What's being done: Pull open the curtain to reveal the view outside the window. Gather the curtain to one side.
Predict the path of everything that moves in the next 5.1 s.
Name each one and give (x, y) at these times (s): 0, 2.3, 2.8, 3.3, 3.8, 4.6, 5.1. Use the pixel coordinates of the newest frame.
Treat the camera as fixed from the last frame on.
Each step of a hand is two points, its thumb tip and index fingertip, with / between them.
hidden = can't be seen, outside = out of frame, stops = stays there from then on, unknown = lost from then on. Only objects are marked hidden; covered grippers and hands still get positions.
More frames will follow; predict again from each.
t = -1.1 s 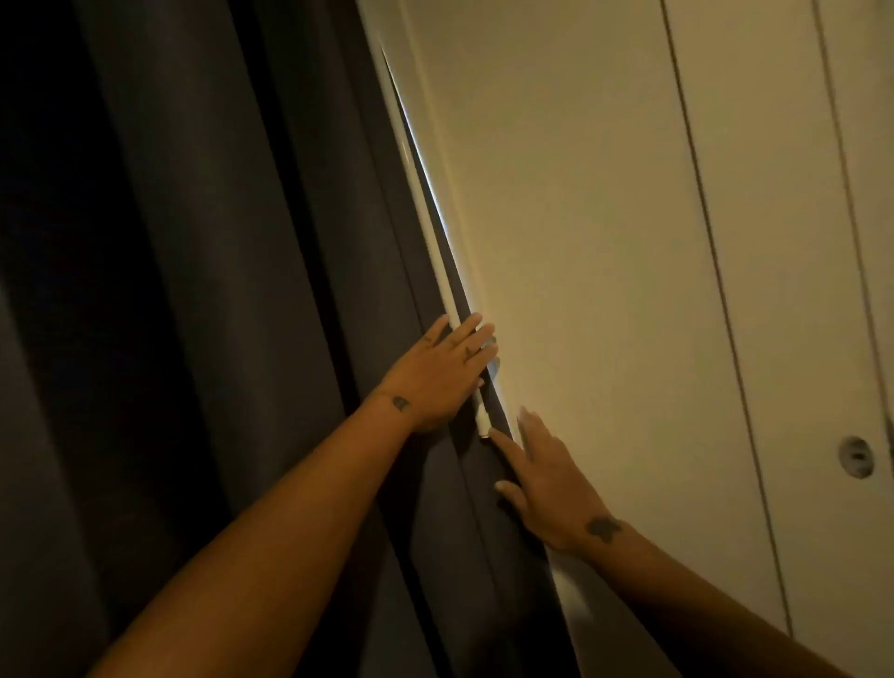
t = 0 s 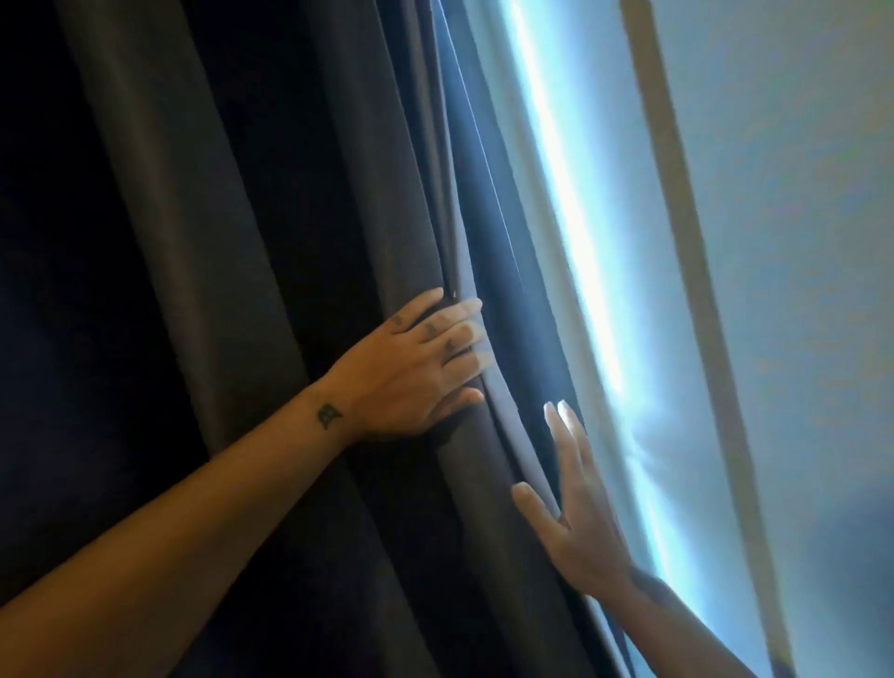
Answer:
left hand: (487, 373)/(470, 352) outside unknown
right hand: (515, 476)/(543, 398) outside unknown

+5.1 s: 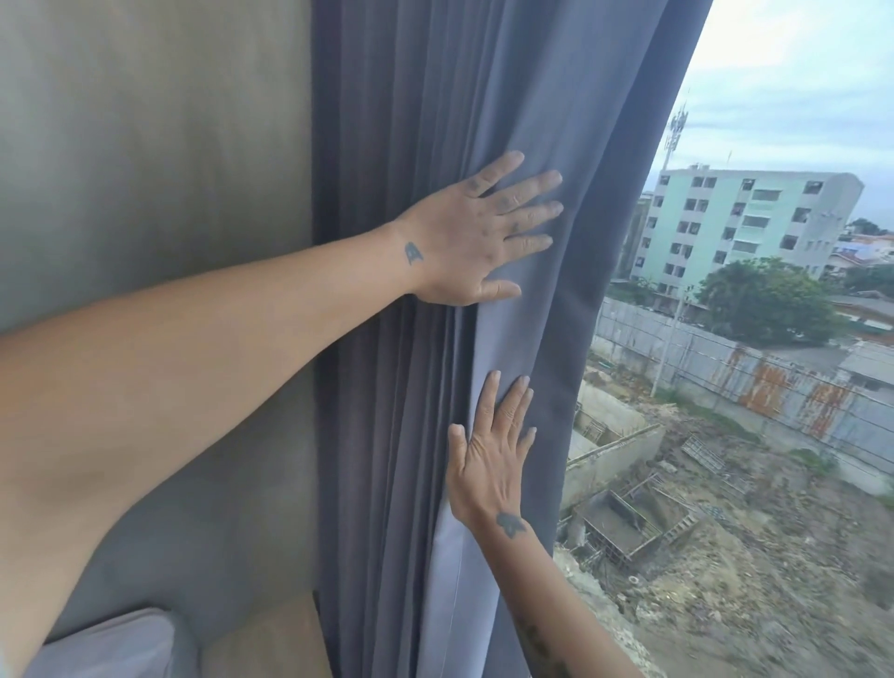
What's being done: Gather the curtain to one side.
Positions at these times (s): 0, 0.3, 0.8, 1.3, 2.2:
dark gray curtain: (468, 328) (417, 305) (374, 269) (348, 247) (331, 234)
left hand: (524, 284)/(549, 224) (453, 265)/(482, 213) (403, 237)/(426, 198) (368, 223)/(387, 192) (344, 212)/(358, 181)
right hand: (460, 418)/(501, 374) (403, 379)/(447, 346) (363, 323)/(399, 301) (345, 299)/(372, 280) (321, 285)/(342, 263)

